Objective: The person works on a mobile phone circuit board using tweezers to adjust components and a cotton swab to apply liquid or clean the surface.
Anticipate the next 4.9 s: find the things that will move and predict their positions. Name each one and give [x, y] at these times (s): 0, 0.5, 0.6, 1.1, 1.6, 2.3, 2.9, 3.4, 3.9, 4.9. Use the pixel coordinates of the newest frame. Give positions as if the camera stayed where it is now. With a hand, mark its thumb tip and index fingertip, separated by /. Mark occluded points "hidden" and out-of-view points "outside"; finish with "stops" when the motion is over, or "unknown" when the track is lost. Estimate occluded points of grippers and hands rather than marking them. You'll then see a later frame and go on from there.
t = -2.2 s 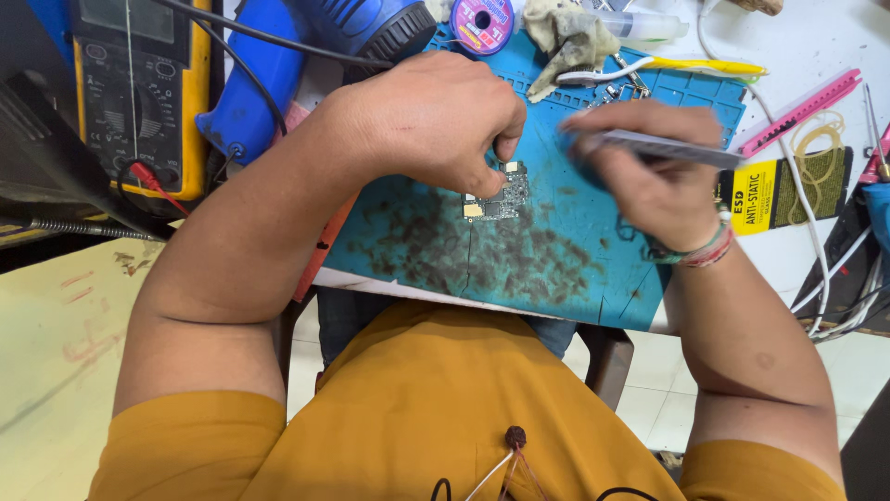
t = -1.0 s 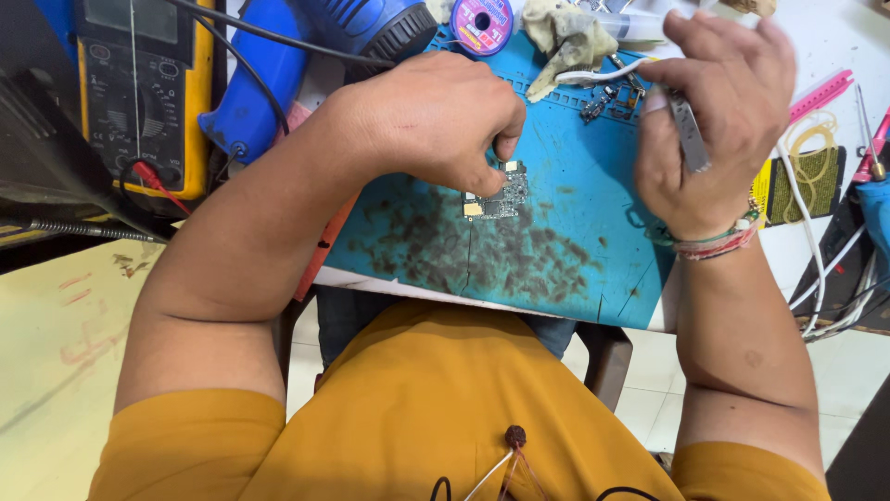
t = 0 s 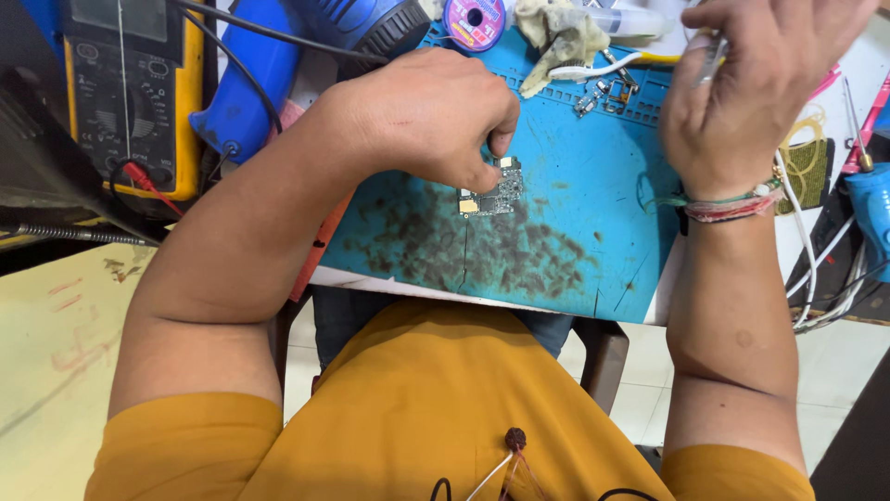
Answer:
metal tweezers: [712, 58] [671, 52] [685, 59] [695, 84] [741, 57] [678, 112] [625, 159] [594, 178] stops
right hand: [721, 64]/[705, 48] [689, 61]/[670, 35] [692, 58]/[676, 31] [705, 80]/[680, 60] [743, 88]/[723, 58] unknown

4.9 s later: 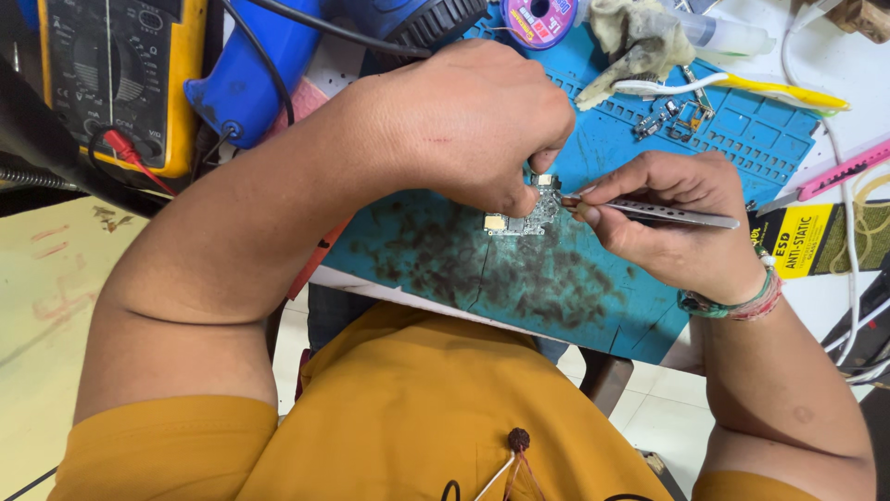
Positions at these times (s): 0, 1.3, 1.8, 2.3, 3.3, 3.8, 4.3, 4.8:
metal tweezers: [652, 210] [652, 212] [650, 212] [650, 213] [746, 224] [775, 168] [760, 230] [677, 199]
right hand: [597, 219]/[596, 205] [597, 218]/[594, 207] [597, 218]/[594, 207] [597, 221]/[592, 209] [716, 166]/[689, 154] [776, 153]/[789, 94] [756, 173]/[736, 135] [620, 165]/[634, 164]

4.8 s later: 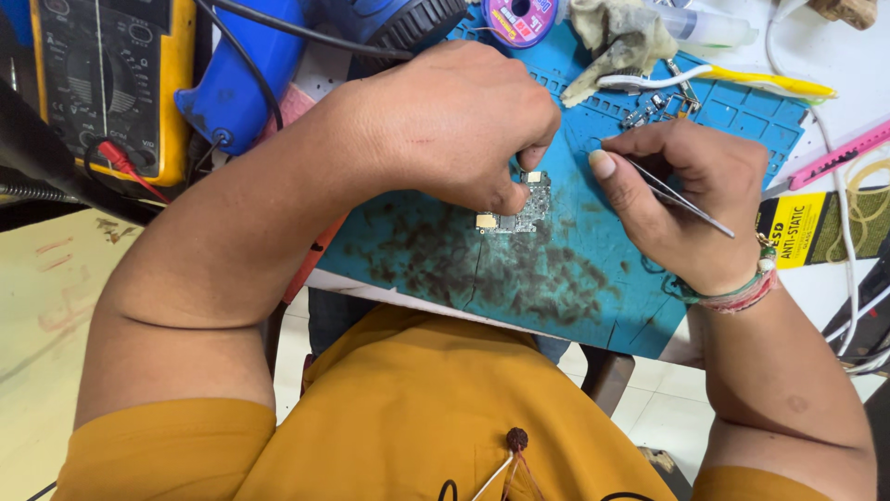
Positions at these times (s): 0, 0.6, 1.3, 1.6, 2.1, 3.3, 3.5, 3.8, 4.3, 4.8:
metal tweezers: [665, 192] [644, 207] stops
right hand: [607, 160]/[621, 159] [582, 209]/[585, 196] [575, 215]/[581, 203] stops

